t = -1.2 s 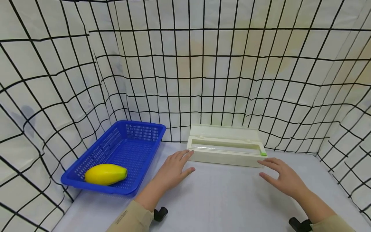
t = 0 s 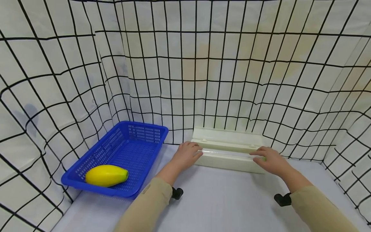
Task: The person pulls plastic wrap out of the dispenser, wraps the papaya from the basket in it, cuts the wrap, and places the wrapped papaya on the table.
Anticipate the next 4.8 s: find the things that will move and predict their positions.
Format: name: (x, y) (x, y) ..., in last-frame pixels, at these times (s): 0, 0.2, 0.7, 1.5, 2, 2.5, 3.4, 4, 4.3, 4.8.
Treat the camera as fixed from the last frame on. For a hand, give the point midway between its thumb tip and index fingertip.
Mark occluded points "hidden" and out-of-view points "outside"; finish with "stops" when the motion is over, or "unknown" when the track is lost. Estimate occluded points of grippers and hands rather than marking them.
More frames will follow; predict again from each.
right hand: (244, 156) (243, 157) (243, 157) (242, 157) (242, 156) (244, 151) (246, 159) (250, 157) (250, 156) (251, 151)

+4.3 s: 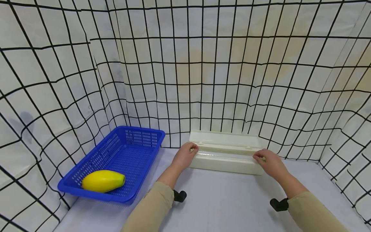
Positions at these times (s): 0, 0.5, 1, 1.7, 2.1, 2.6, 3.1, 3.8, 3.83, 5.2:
clear plastic wrap: (225, 156) (225, 154) (226, 152) (226, 150) (226, 149) (226, 148) (227, 147) (228, 145) stops
left hand: (191, 149) (190, 146) (190, 144) (189, 141) (189, 138) (189, 137) (188, 135) (188, 130) stops
right hand: (246, 157) (247, 152) (248, 150) (249, 146) (251, 144) (252, 141) (254, 140) (257, 135) (257, 135) (264, 136)

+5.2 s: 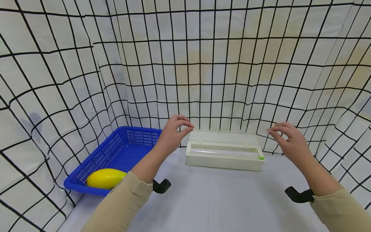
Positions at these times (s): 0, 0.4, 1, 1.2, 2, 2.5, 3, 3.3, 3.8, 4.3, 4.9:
clear plastic wrap: (228, 140) (228, 148) (228, 170) (227, 177) (224, 183) stops
left hand: (186, 128) (182, 144) (181, 186) (181, 197) (181, 209) (185, 206) (176, 195) (163, 182) (133, 165) (114, 170) (107, 177)
right hand: (260, 133) (263, 151) (262, 193) (258, 205) (248, 217) (250, 215) (249, 199) (247, 184) (251, 166) (254, 157) (251, 159)

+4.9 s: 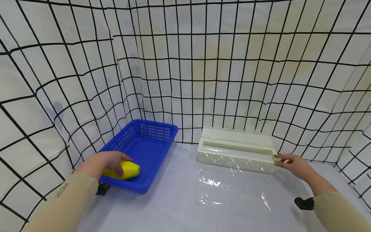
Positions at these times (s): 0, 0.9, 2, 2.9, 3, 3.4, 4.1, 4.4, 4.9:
yellow papaya: (121, 169) (121, 169) (139, 147) (193, 147) (201, 150) (225, 163) (236, 174) stops
left hand: (120, 168) (122, 168) (138, 145) (189, 147) (197, 149) (219, 162) (229, 172) stops

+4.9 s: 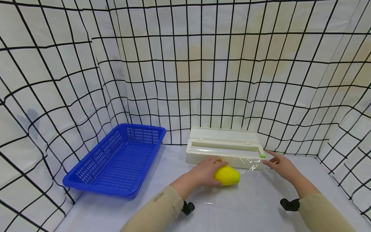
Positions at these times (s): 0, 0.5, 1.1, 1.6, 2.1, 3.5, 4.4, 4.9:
clear plastic wrap: (224, 182) (224, 182) (224, 182) (224, 182) (223, 183) (224, 171) stops
left hand: (218, 173) (213, 173) (205, 181) (181, 199) (181, 198) (184, 178) (189, 166) (195, 161)
right hand: (255, 156) (251, 158) (233, 207) (241, 213) (244, 212) (250, 189) (246, 172) (246, 172)

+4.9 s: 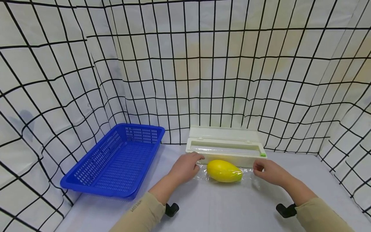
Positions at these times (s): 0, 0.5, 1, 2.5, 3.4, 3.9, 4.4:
clear plastic wrap: (225, 169) (225, 170) (225, 169) (224, 165) (225, 166) (226, 164) (226, 160)
left hand: (194, 161) (212, 166) (213, 165) (211, 171) (212, 169) (212, 166) (212, 162)
right hand: (246, 172) (246, 172) (241, 163) (220, 173) (220, 171) (221, 165) (221, 163)

